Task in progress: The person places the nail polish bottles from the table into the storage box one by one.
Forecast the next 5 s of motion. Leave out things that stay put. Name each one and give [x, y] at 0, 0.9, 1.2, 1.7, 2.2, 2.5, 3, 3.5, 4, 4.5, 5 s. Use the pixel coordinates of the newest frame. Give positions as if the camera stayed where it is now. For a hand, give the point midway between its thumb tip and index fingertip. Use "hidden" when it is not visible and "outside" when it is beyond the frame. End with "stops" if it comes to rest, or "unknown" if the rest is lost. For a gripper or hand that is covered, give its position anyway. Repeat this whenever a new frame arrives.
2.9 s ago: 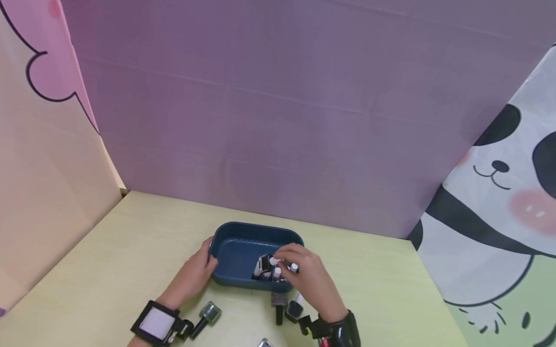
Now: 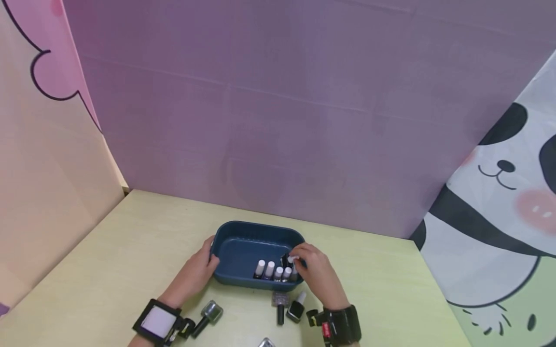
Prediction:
right hand: [293, 260] [291, 263] [290, 262] [288, 261] [287, 261] [286, 258] [282, 255] [266, 262] [252, 271] [242, 279] [231, 293]

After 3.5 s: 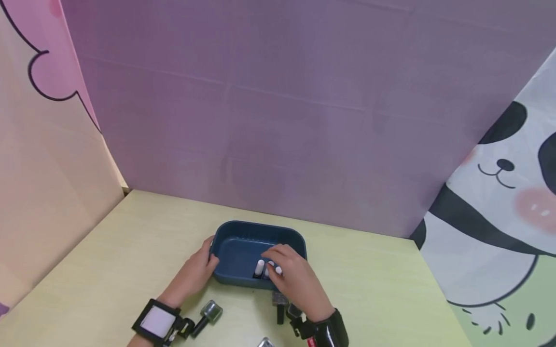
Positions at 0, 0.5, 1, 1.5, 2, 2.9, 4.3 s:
right hand: [265, 262] [251, 271] [241, 278] [230, 293] [221, 306] [217, 320] [218, 326]

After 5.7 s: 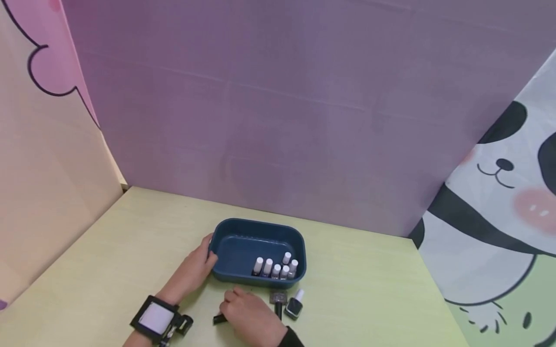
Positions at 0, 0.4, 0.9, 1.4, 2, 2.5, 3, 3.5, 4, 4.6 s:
green nail polish bottle with black cap: [223, 317] [228, 326] [228, 323] [228, 316] [232, 311] [236, 308] [235, 303] [240, 292] [238, 286] [247, 276]
right hand: [230, 319] [230, 323] [230, 320] [230, 320] [235, 315] [238, 311] [236, 302] [239, 292] [241, 285] [249, 277]

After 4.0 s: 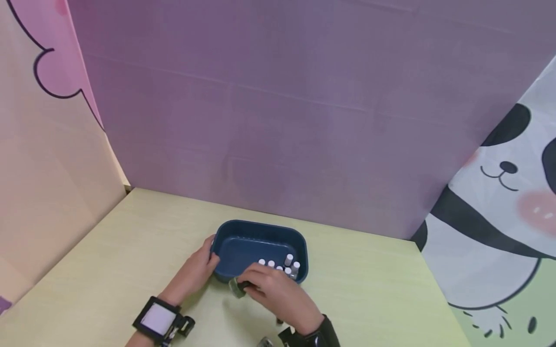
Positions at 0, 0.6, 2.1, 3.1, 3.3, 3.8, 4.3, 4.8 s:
green nail polish bottle with black cap: [240, 287] [248, 277] [260, 268] [262, 266] [263, 265] [265, 261] [268, 256] [272, 253]
right hand: [242, 287] [250, 279] [260, 270] [263, 268] [265, 267] [268, 264] [271, 260] [275, 255]

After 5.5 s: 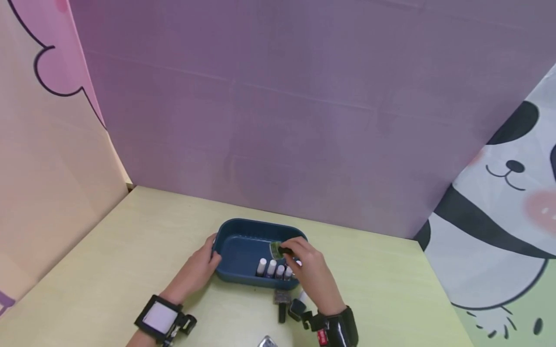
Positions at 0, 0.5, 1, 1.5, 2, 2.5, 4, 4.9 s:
green nail polish bottle with black cap: [280, 250] [284, 250] [286, 252] [286, 257] [285, 257] [285, 258] [284, 260] [281, 261]

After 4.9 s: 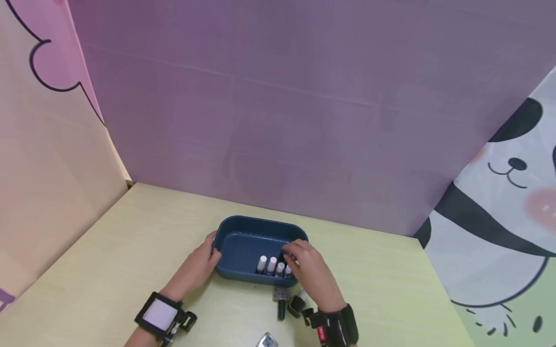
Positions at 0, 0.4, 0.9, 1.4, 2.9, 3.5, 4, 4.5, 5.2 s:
gray glitter nail polish bottle with black cap: [281, 301] [281, 301] [281, 301] [281, 301] [281, 301] [282, 306] [281, 307] [265, 301] [254, 305]
right hand: [284, 255] [282, 265] [279, 281] [279, 284] [276, 300] [280, 304] [283, 305] [264, 309] [249, 308]

